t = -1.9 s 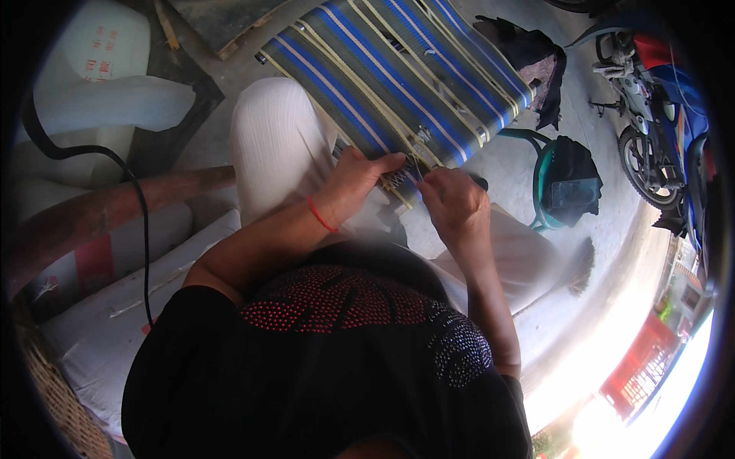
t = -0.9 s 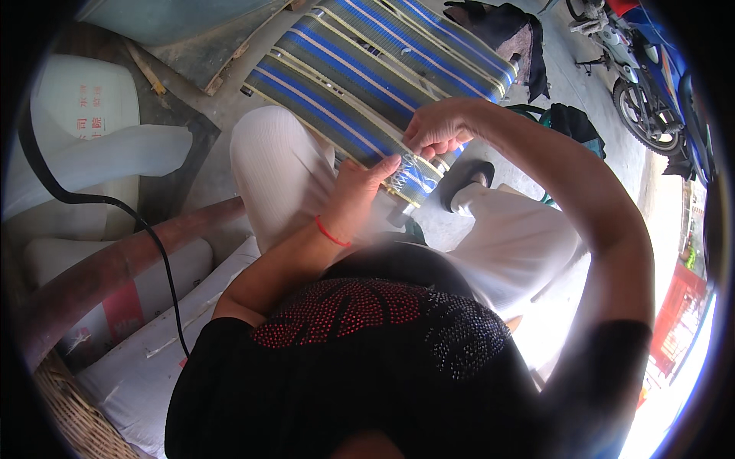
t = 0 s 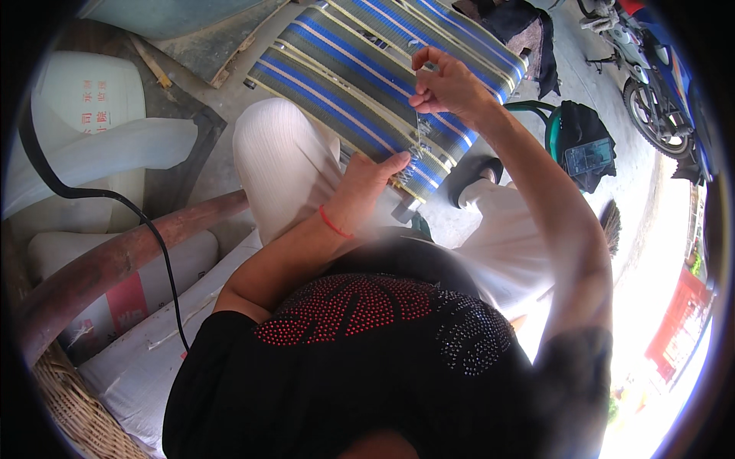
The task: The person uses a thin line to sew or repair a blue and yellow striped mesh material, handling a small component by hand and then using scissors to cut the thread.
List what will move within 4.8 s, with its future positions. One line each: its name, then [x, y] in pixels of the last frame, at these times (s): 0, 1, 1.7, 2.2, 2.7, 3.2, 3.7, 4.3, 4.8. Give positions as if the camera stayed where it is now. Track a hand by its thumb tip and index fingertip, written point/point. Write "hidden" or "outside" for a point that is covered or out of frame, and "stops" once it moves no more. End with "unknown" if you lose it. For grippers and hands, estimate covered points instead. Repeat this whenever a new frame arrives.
sewing needle with thin thread: [415, 76] [424, 142] [423, 149] [421, 149] [417, 147] [416, 144] [389, 152] [366, 115] [413, 124]
left hand: [409, 158]/[401, 133] [405, 155]/[406, 138] [402, 154]/[407, 142] [403, 153]/[404, 139] [404, 154]/[403, 142] [403, 154]/[405, 144] [385, 151]/[402, 149] [406, 161]/[399, 142] [412, 160]/[413, 143]
right hand: [415, 76]/[414, 71] [438, 142]/[436, 140] [439, 147]/[435, 144] [435, 144]/[428, 141] [427, 147]/[420, 143] [427, 148]/[424, 143] [410, 155]/[412, 151] [374, 113]/[370, 118] [433, 128]/[423, 123]

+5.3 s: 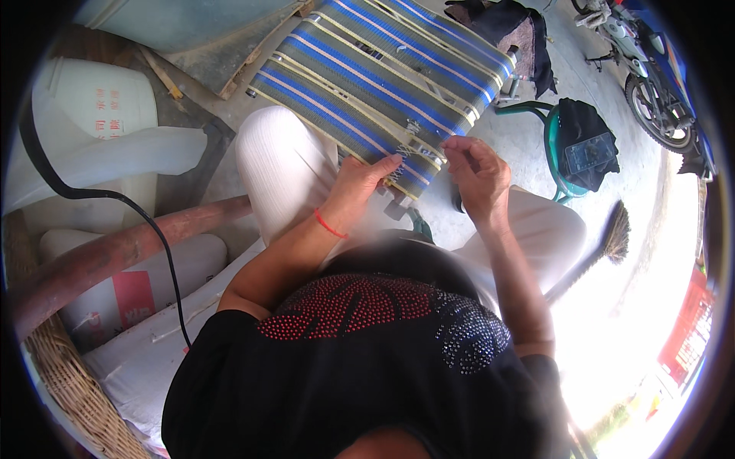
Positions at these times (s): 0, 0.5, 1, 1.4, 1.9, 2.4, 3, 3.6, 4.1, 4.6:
sewing needle with thin thread: [441, 147] [420, 161] [420, 161] [419, 160] [418, 162] [408, 161] [407, 141] [404, 141] [395, 132] [412, 139]
right hand: [448, 153]/[447, 144] [437, 171]/[433, 160] [438, 172]/[434, 161] [436, 170]/[433, 162] [438, 174]/[431, 163] [428, 165]/[420, 163] [420, 145]/[418, 139] [401, 156]/[408, 150] [415, 155]/[419, 147] [413, 135]/[426, 134]

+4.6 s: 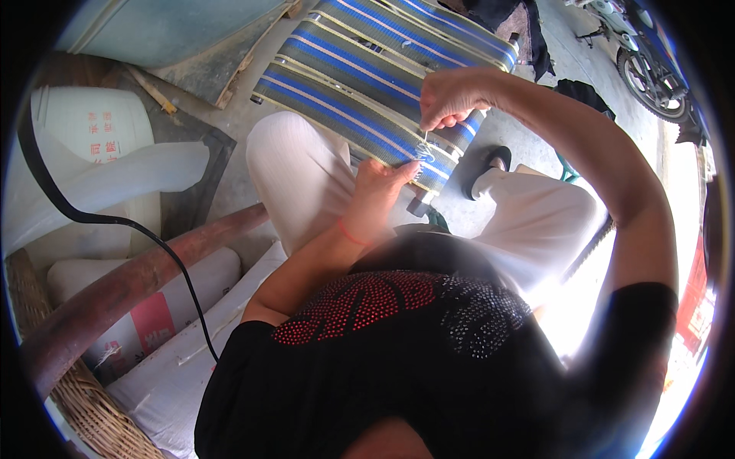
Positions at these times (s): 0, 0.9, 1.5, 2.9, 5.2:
blue and yellow striped folding stool: [381, 80] [383, 78] [384, 80] [385, 81] [393, 65]
sewing needle with thin thread: [426, 134] [414, 106] [425, 129] [426, 141] [422, 120]
left hand: [418, 164]/[419, 150] [422, 159]/[426, 149] [409, 161]/[414, 155] [411, 159]/[418, 157] [392, 150]/[393, 156]
right hand: [427, 130]/[439, 128] [417, 112]/[412, 111] [439, 128]/[433, 124] [440, 133]/[434, 139] [436, 117]/[435, 112]

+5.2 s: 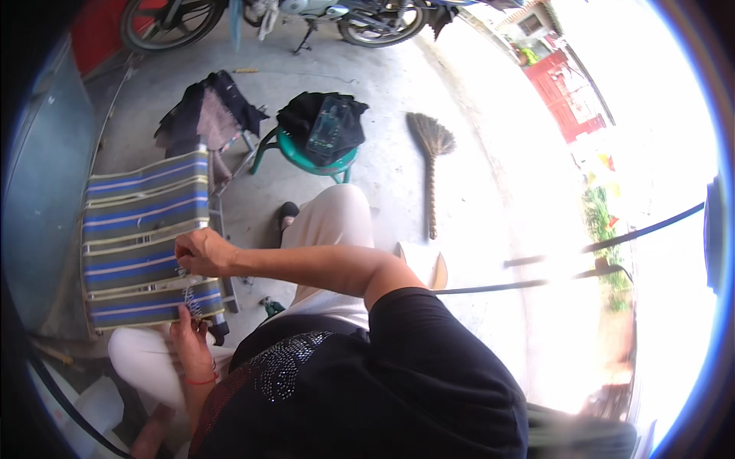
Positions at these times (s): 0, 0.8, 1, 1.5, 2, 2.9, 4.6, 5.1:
black-handled scissors: hidden [392, 259] [392, 259] [392, 259] [392, 259] hidden [259, 298] [244, 305]
sewing needle with thin thread: [181, 266] hidden hidden hidden hidden [179, 308] stops
left hand: [184, 301]/[192, 302] [252, 335]/[238, 344] [338, 407]/[284, 406] [335, 350]/[310, 360] [282, 308]/[268, 323] [177, 312]/[168, 319] [179, 312]/[186, 315] [179, 314]/[186, 316]
right hand: [187, 257]/[186, 253] [451, 190]/[487, 119] [602, 338]/[660, 308] [562, 391]/[615, 379] [509, 177]/[516, 155] [343, 265]/[345, 271] [284, 303]/[275, 319] [265, 284]/[268, 324]

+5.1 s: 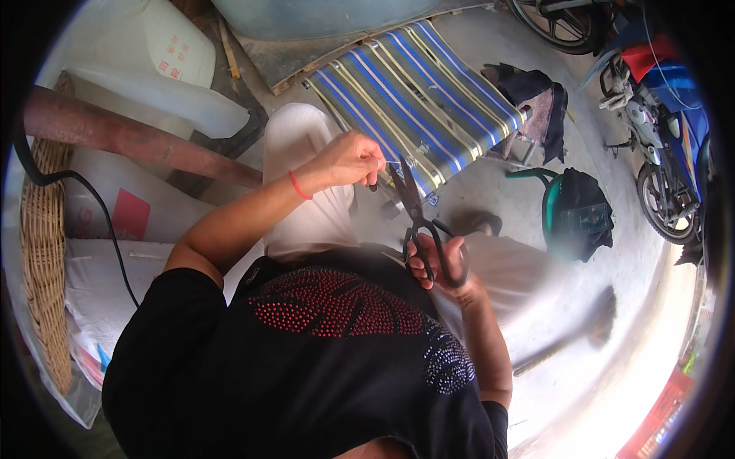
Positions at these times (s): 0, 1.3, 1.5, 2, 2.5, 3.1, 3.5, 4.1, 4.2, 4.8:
blue and yellow striped folding stool: [411, 106] [411, 106] [411, 106] [411, 106] [414, 99] [408, 88] [391, 41] [400, 40] stops
black-handled scissors: [420, 224] [488, 300] hidden hidden hidden hidden hidden hidden hidden hidden
sewing needle with thin thread: [387, 163] [389, 196] [409, 203] [391, 221] [364, 189] [358, 170] [353, 156] [437, 164] [439, 171] hidden
left hand: [379, 162]/[380, 170] [387, 181]/[383, 188] [401, 187]/[396, 191] [386, 216]/[387, 220] [359, 199]/[362, 203] [360, 194]/[365, 197] [349, 160]/[353, 161] [430, 170]/[429, 168] [432, 178]/[431, 176] [452, 140]/[451, 142]
right hand: [465, 235]/[415, 255] [487, 298]/[484, 305] [448, 300]/[445, 305] [577, 244]/[580, 229] [386, 198]/[404, 165] [421, 139]/[426, 140] [393, 77]/[398, 84] [445, 171]/[439, 168] [448, 179]/[443, 176] [536, 178]/[523, 181]

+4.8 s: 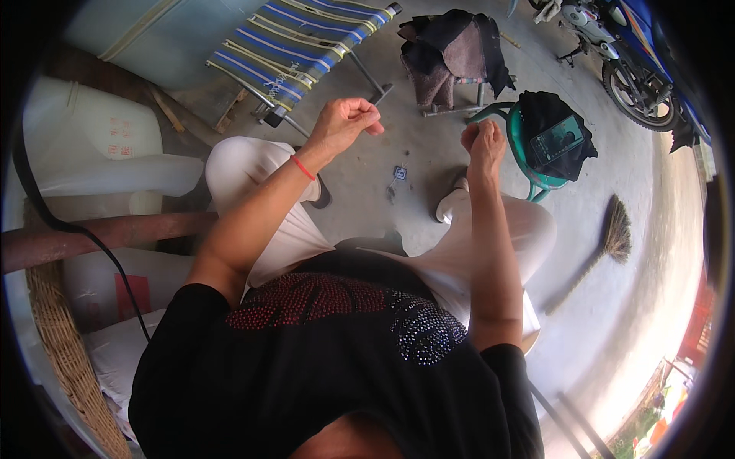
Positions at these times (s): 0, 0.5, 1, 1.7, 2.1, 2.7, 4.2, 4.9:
black-handled scissors: hidden hidden [458, 258] [458, 258] [458, 258] [455, 257] [489, 237] [489, 237]
left hand: [379, 116]/[379, 118] [383, 118]/[384, 120] [392, 132]/[390, 135] [416, 128]/[413, 131] [427, 131]/[425, 134] [411, 133]/[409, 136] [419, 134]/[413, 136] [538, 270]/[536, 265]
right hand: [486, 119]/[473, 127] [485, 101]/[478, 95] [486, 287]/[484, 286] [444, 284]/[445, 284] [448, 289]/[445, 291] [453, 249]/[459, 258] [473, 255]/[471, 257] [598, 283]/[598, 283]

